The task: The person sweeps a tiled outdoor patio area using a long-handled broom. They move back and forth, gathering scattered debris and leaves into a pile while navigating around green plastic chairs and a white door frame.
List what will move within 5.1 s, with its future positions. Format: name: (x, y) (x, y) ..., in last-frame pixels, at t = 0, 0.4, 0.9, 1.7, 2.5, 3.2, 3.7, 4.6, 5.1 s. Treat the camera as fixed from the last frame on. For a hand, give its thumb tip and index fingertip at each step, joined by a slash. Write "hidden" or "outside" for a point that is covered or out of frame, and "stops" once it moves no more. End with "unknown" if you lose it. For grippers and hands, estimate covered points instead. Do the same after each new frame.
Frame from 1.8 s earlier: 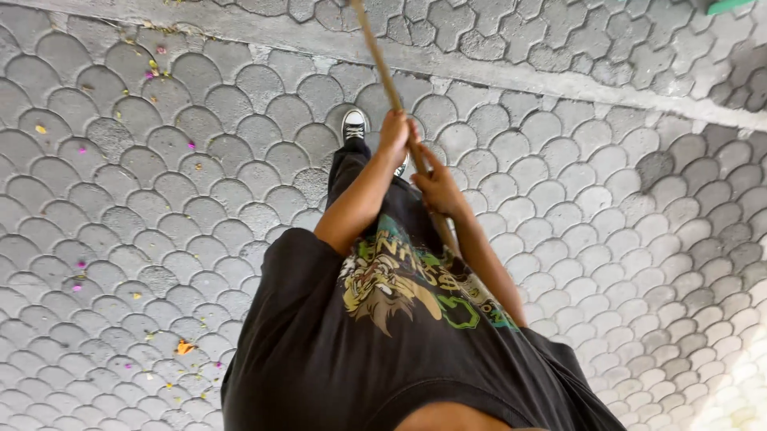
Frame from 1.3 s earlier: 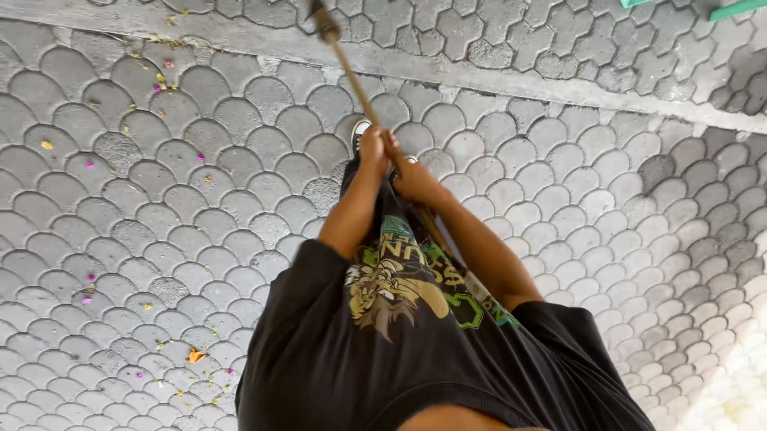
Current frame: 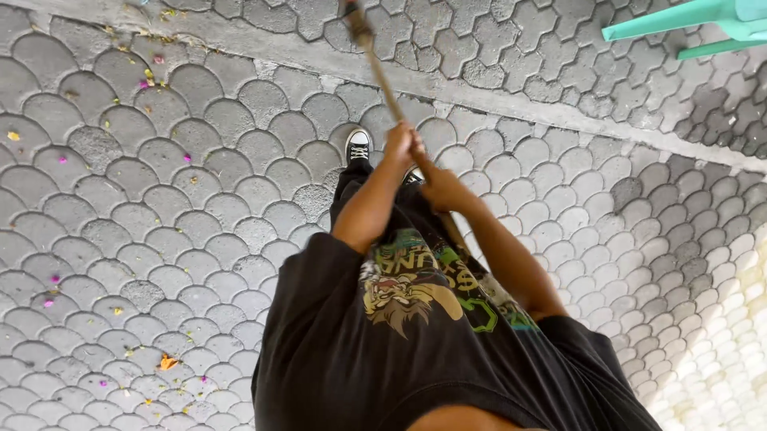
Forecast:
long wooden-handled broom: (397, 115) (444, 107) (408, 120) (369, 104) (478, 38) outside outside outside outside
left hand: (402, 120)/(413, 128) (442, 108)/(449, 117) (409, 125)/(420, 131) (388, 113)/(393, 117) (493, 64)/(494, 56) (556, 14)/(548, 13) outside outside outside
right hand: (419, 190)/(412, 150) (454, 192)/(456, 153) (433, 202)/(428, 162) (403, 178)/(392, 133) (508, 96)/(505, 56) (582, 51)/(578, 16) (552, 31)/outside outside outside

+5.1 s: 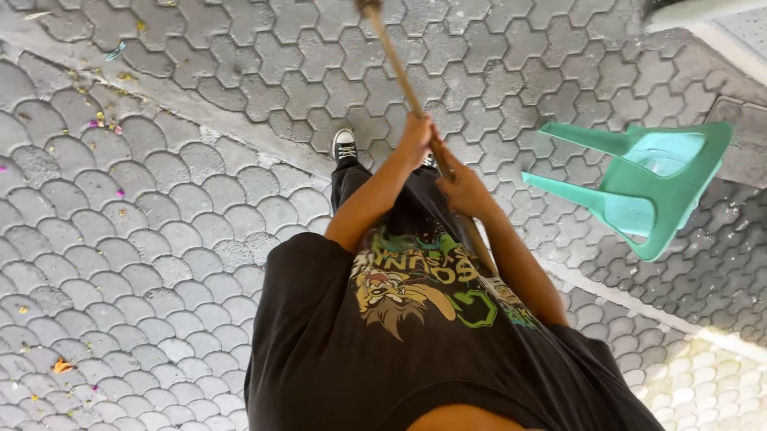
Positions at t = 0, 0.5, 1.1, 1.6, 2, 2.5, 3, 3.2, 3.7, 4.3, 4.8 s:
long wooden-handled broom: (416, 109) (445, 114) (441, 65) (460, 9) outside (400, 2) (382, 0) outside (318, 53) (356, 87) (385, 79)
left hand: (429, 113)/(425, 113) (450, 123)/(446, 123) (456, 78)/(451, 73) (477, 23)/(470, 25) (502, 1)/outside (417, 14)/(400, 23) (400, 13)/(396, 17) outside (335, 50)/(333, 52) (387, 84)/(386, 80) (407, 82)/(407, 80)
right hand: (438, 185)/(439, 148) (471, 182)/(468, 146) (479, 128)/(473, 93) (483, 62)/(480, 20) (516, 45)/outside (467, 49)/(447, 13) (460, 27)/outside (457, 11)/outside (371, 83)/(350, 59) (394, 137)/(371, 96) (420, 137)/(414, 106)

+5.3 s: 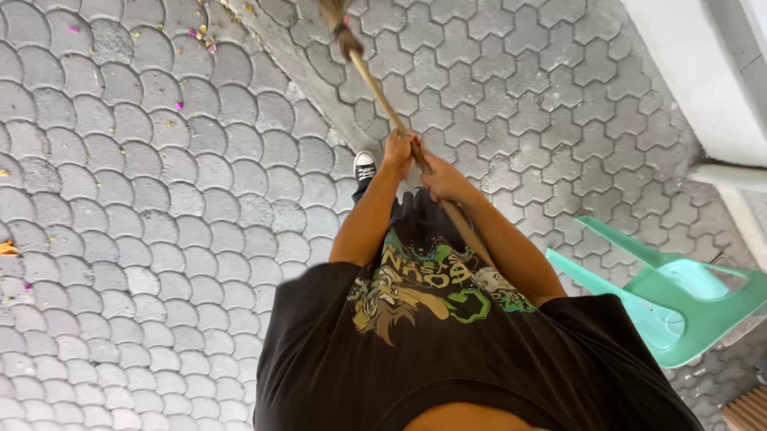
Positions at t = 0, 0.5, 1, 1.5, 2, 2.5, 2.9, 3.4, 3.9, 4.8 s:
long wooden-handled broom: (397, 123) (443, 110) (367, 94) (392, 137) (433, 144) (380, 124) (355, 109) (430, 93) (319, 57) (279, 176)
left hand: (417, 137)/(412, 130) (456, 123)/(446, 111) (378, 101)/(376, 96) (412, 147)/(410, 144) (447, 149)/(445, 156) (396, 124)/(397, 132) (373, 112)/(370, 117) (441, 108)/(433, 101) (320, 65)/(333, 71) (280, 173)/(283, 173)
right hand: (426, 182)/(419, 150) (437, 164)/(446, 129) (383, 157)/(384, 125) (397, 193)/(401, 157) (425, 211)/(439, 183) (392, 192)/(401, 162) (369, 158)/(366, 126) (433, 152)/(443, 123) (394, 110)/(367, 79) (304, 130)/(302, 136)

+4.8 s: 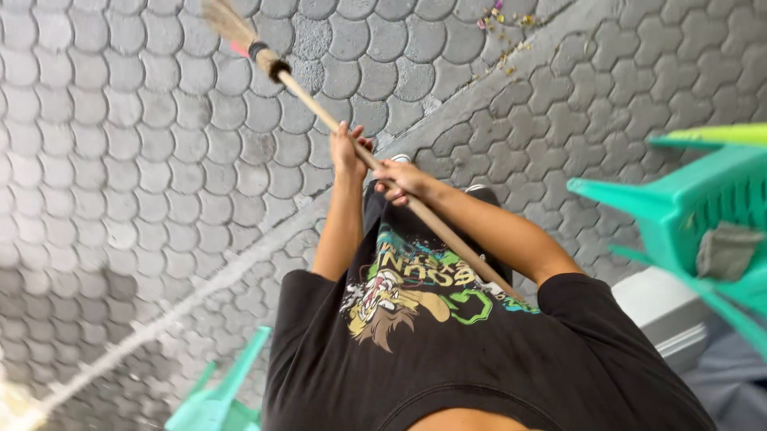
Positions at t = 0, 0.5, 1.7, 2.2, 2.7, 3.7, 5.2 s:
long wooden-handled broom: (337, 128) (549, 135) (612, 78) (460, 97) (567, 15) outside outside
left hand: (341, 123)/(342, 124) (564, 148)/(547, 127) (622, 84)/(595, 78) (475, 105)/(461, 104) (574, 26)/(550, 26) outside outside
right hand: (378, 172)/(374, 162) (585, 187)/(586, 177) (630, 121)/(628, 99) (501, 126)/(497, 107) (593, 59)/(595, 32) outside outside

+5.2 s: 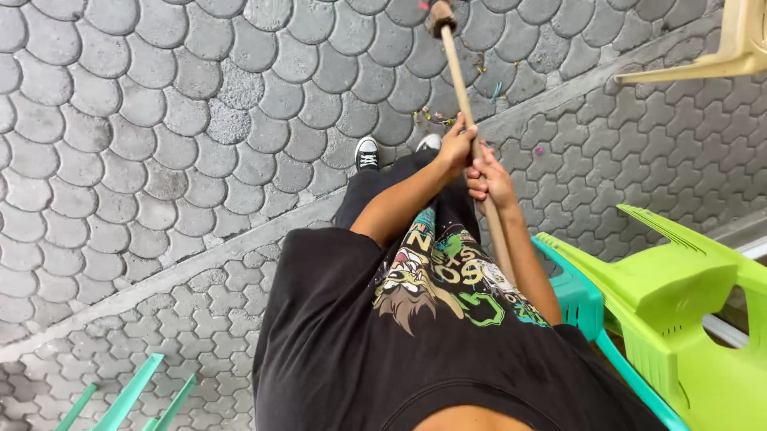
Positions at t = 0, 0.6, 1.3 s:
long wooden-handled broom: (465, 110) (365, 83) (401, 37)
left hand: (475, 127)/(460, 112) (376, 94)/(367, 90) (413, 59)/(391, 45)
right hand: (474, 160)/(478, 138) (408, 126)/(402, 105) (445, 84)/(432, 62)

